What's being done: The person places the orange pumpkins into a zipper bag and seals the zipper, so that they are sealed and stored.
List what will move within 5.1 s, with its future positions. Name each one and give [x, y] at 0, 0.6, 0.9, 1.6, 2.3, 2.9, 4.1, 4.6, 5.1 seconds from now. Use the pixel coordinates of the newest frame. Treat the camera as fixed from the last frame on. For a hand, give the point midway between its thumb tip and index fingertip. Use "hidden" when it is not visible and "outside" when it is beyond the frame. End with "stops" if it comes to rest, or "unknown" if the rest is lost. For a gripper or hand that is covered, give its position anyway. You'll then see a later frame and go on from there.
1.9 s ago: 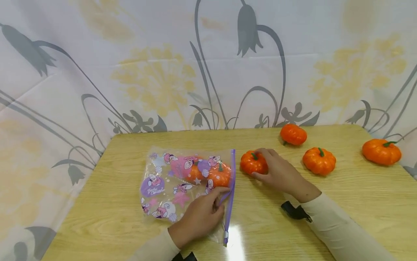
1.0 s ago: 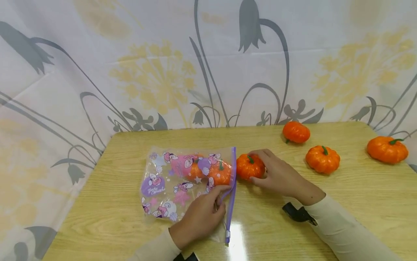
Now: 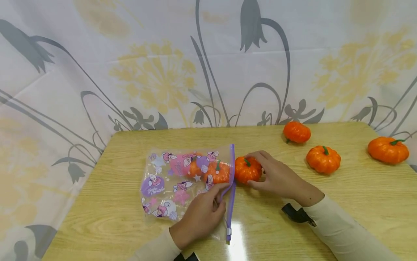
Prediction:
small orange pumpkin: [248, 170] [247, 175] [245, 176] [243, 177] [239, 177] [237, 176] [233, 174] [232, 174] [227, 173]
right hand: [248, 170] [246, 175] [245, 175] [242, 176] [239, 177] [237, 173] stops

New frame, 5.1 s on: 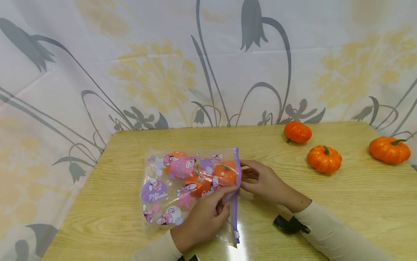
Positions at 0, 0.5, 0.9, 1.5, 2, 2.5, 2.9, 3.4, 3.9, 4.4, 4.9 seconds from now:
left hand: [236, 196] [235, 197] [235, 197] [235, 197] [235, 197] [235, 198] [227, 195] [226, 193] [226, 196] [230, 198] [229, 199]

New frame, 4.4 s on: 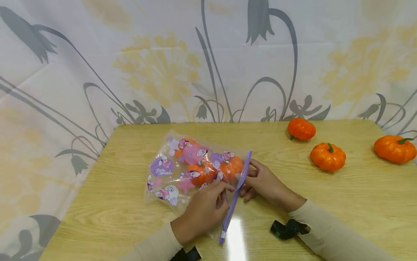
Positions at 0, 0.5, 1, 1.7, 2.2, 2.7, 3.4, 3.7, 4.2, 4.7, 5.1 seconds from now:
clear printed zipper bag with purple zip: [197, 181] [197, 180] [197, 180] [197, 180] [196, 180] [196, 175] [197, 172] [200, 169] stops
small orange pumpkin: [230, 169] [228, 166] [222, 167] [219, 166] [217, 165] [218, 157] stops
left hand: [232, 194] [231, 195] [231, 195] [231, 195] [231, 193] [230, 190] [227, 204] [227, 200] stops
right hand: [237, 167] [239, 169] [236, 170] [235, 172] [235, 173] [239, 167] [246, 157] [247, 156] [257, 151] [270, 144] [283, 137]

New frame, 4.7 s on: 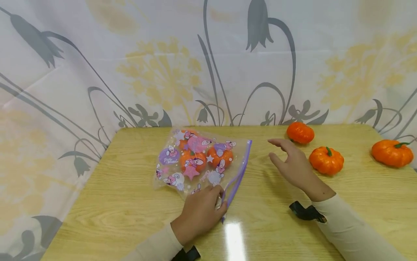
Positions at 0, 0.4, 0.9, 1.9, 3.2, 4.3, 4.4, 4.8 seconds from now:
small orange pumpkin: [300, 133] [300, 133] [300, 131] [299, 132] [274, 146] [261, 157] [260, 158] [258, 162]
right hand: [270, 147] [282, 140] [286, 134] [293, 131] [274, 144] [264, 154] [264, 155] [261, 158]

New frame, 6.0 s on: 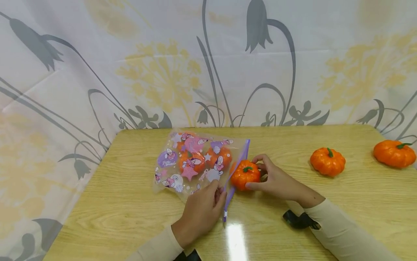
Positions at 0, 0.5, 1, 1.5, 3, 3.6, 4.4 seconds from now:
small orange pumpkin: [246, 176] [242, 179] [239, 182] [236, 182] [231, 180] [227, 178] [223, 177]
left hand: [226, 194] [227, 194] [227, 193] [228, 195] [232, 199] stops
right hand: [251, 173] [247, 175] [242, 178] [240, 178] [236, 178] [232, 175] [233, 175]

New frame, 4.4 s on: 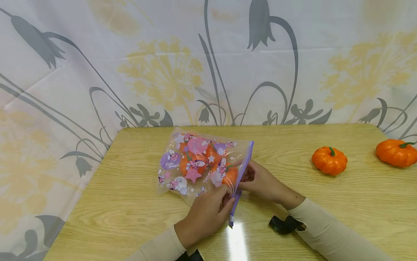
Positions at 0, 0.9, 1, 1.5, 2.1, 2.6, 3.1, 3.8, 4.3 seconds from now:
small orange pumpkin: [225, 176] [217, 175] [216, 175] [213, 175] stops
right hand: [235, 175] [235, 178] [235, 178] [233, 179] [234, 181] [248, 175] [264, 172] [291, 159] [312, 147]

